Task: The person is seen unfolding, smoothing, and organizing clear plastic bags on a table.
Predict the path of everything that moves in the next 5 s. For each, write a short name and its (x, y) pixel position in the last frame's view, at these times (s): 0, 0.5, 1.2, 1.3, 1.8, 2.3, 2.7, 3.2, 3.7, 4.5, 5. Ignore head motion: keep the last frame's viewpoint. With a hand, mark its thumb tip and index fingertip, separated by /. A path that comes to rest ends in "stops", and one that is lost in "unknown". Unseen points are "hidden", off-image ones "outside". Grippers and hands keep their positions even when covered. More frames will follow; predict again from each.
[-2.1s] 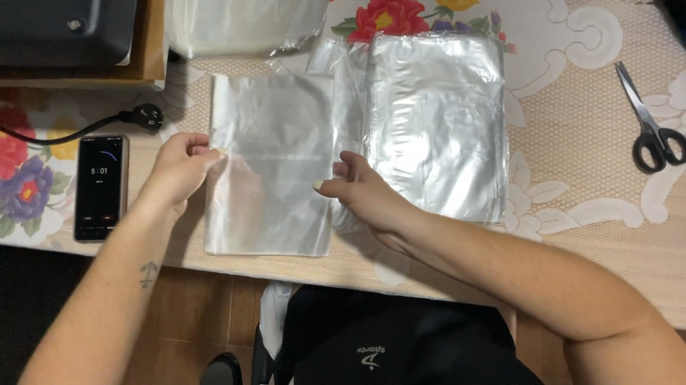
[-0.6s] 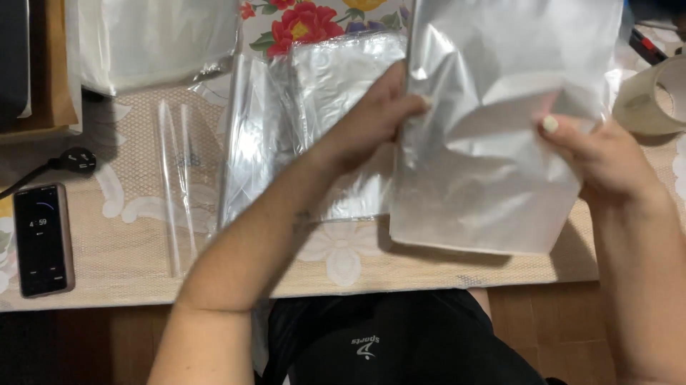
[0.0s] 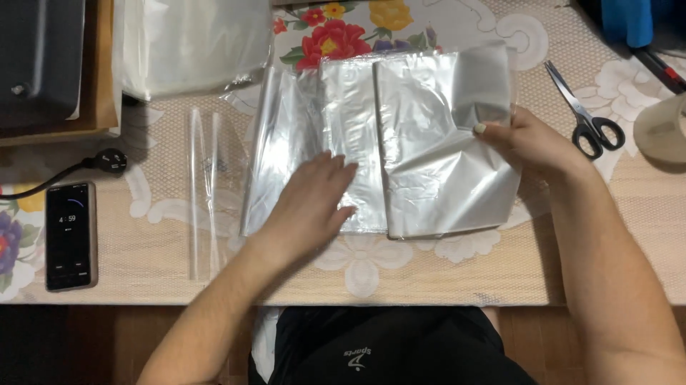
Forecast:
folded stack of smooth silvery plastic bags: (446, 144) (452, 141) (438, 141) (441, 147) (460, 150) (544, 161) (543, 164) (543, 162) (524, 165) stops
single transparent plastic bag: (218, 195) (218, 195) (218, 195) (218, 195) (218, 195) (218, 195) (218, 195) (218, 195) (218, 195) (218, 195) (175, 231)
loose spread of clear plastic bags: (285, 144) (285, 144) (285, 144) (285, 144) (285, 144) (285, 158) (266, 164) (270, 158) (265, 157) (229, 159) (229, 163)
left hand: (357, 208)/(361, 167) (394, 187)/(402, 181) (395, 187)/(389, 170) (410, 204)/(395, 175) (426, 229)/(414, 186) (267, 176)/(251, 155) (245, 176)/(252, 164) (264, 205)/(248, 162) (253, 218)/(276, 185) (144, 205)/(95, 174) (151, 263)/(132, 244)
right hand: (477, 131)/(469, 131) (483, 135)/(484, 141) (482, 168)/(467, 160) (482, 172)/(470, 162) (495, 195)/(490, 179) (579, 201)/(580, 210) (578, 203)/(577, 186) (574, 207)/(603, 189) (496, 199)/(531, 153) (362, 205)/(367, 173) (364, 236)/(357, 208)

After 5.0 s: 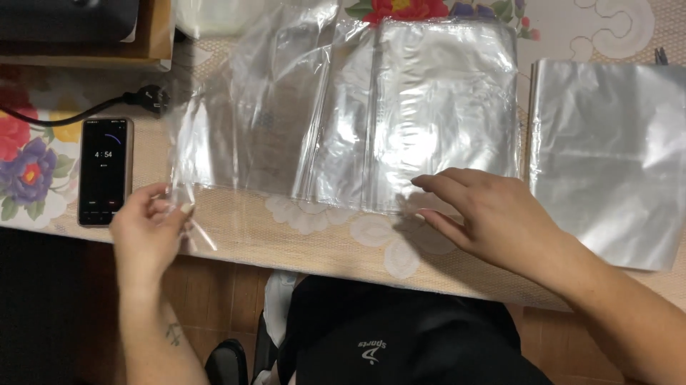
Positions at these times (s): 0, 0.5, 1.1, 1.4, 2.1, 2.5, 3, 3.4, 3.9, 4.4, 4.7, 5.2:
single transparent plastic bag: (220, 182) (117, 274) hidden hidden hidden hidden hidden hidden hidden hidden hidden hidden
loose spread of clear plastic bags: (295, 118) (295, 118) (316, 109) (306, 110) (310, 115) (310, 115) (310, 115) (310, 115) (310, 115) (310, 115) (310, 115) (323, 110)
stack of crinkled shiny plastic bags: (445, 115) (445, 115) (445, 115) (445, 115) (445, 115) (445, 115) (440, 122) (447, 125) (456, 121) (497, 123) (537, 142) (554, 149)
left hand: (188, 213)/(170, 190) (8, 313)/outside (262, 115)/(251, 66) (245, 159)/(215, 105) (346, 154)/(349, 110) (350, 146)/(346, 99) (332, 144)/(326, 106) (334, 143)/(329, 105) (334, 143)/(327, 111) (330, 125)/(370, 61) (364, 117)/(401, 81) (411, 74)/(403, 27)
right hand: (424, 215)/(418, 184) (369, 307)/(339, 200) (507, 63)/(523, 62) (440, 44)/(450, 46) (413, 31)/(417, 35) (420, 48)/(384, 63) (415, 34)/(370, 33) (426, 57)/(384, 46) (438, 62)/(394, 61) (576, 71)/(538, 74) (632, 86)/(605, 105) (642, 105)/(628, 119)

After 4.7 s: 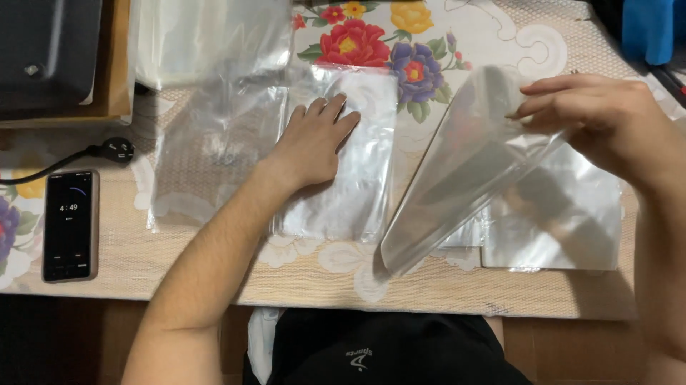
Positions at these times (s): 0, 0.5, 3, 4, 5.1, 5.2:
loose spread of clear plastic bags: (279, 150) (286, 147) (361, 189) (337, 190) stops
stack of crinkled shiny plastic bags: (469, 166) (480, 172) (563, 215) (403, 170) (402, 174) (402, 178)
left hand: (325, 151)/(356, 115) (363, 109)/(352, 68) (306, 123)/(320, 117) (357, 176)/(349, 159) (364, 168)/(357, 151) (369, 168)/(360, 150)
right hand: (547, 110)/(527, 128) (559, 125)/(549, 138) (622, 183)/(615, 175) (488, 182)/(506, 139) (441, 131)/(450, 101) (445, 129)/(451, 99)

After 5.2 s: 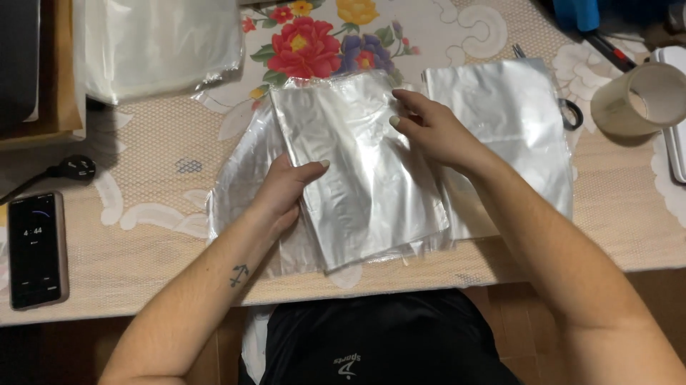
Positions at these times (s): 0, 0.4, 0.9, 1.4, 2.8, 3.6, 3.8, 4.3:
stack of crinkled shiny plastic bags: (362, 171) (371, 175) (363, 165) (370, 161) (297, 163) stops
left hand: (327, 165)/(319, 149) (337, 169)/(328, 146) (342, 166)/(310, 109) (372, 246)/(372, 217) (210, 236)/(219, 245) (321, 173)/(280, 147) (306, 146)/(279, 135) (315, 82)/(304, 38)
right hand: (392, 118)/(396, 90) (404, 134)/(403, 98) (408, 206)/(406, 165) (426, 114)/(422, 99) (413, 132)/(410, 112) (395, 170)/(391, 154) stops

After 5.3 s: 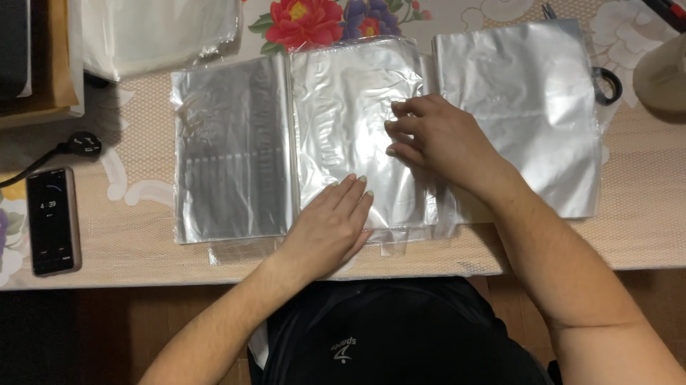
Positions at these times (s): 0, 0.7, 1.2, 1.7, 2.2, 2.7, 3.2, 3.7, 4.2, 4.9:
left hand: (372, 229)/(370, 196) (377, 223)/(389, 200) (389, 220)/(398, 206) (387, 220)/(396, 205) (396, 213)/(405, 194) (340, 164)/(338, 179) (193, 228)/(153, 207) (315, 183)/(304, 156) (306, 133)/(300, 117) (320, 221)/(337, 193)
right hand: (392, 149)/(395, 134) (396, 146)/(400, 135) (398, 146)/(399, 136) (395, 145)/(395, 138) (399, 113)/(404, 93) (445, 98)/(437, 88) (383, 153)/(382, 133) stops

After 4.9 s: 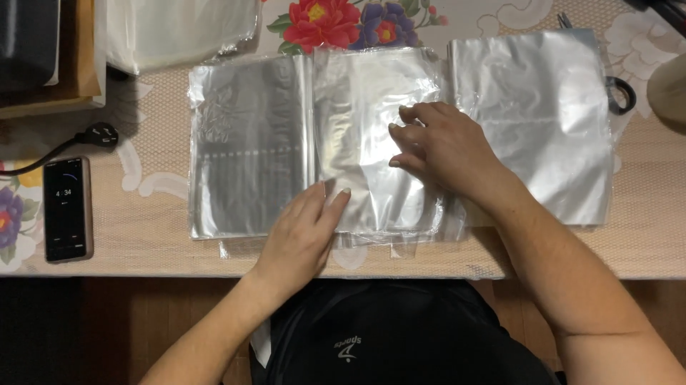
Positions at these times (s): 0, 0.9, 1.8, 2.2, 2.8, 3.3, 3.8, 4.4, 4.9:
left hand: (330, 220)/(348, 192) (396, 227)/(406, 217) (218, 231)/(162, 208) (338, 189)/(323, 157) (319, 190)/(301, 151) (317, 159)/(289, 103) (323, 149)/(314, 109) (291, 149)/(271, 105) (269, 150)/(249, 107)
right hand: (394, 160)/(396, 140) (413, 115)/(414, 90) (390, 174)/(384, 152) (391, 178)/(387, 154) (393, 178)/(389, 152) (354, 129)/(341, 97) (328, 128)/(342, 93) (322, 150)/(350, 89) (330, 114)/(334, 65)

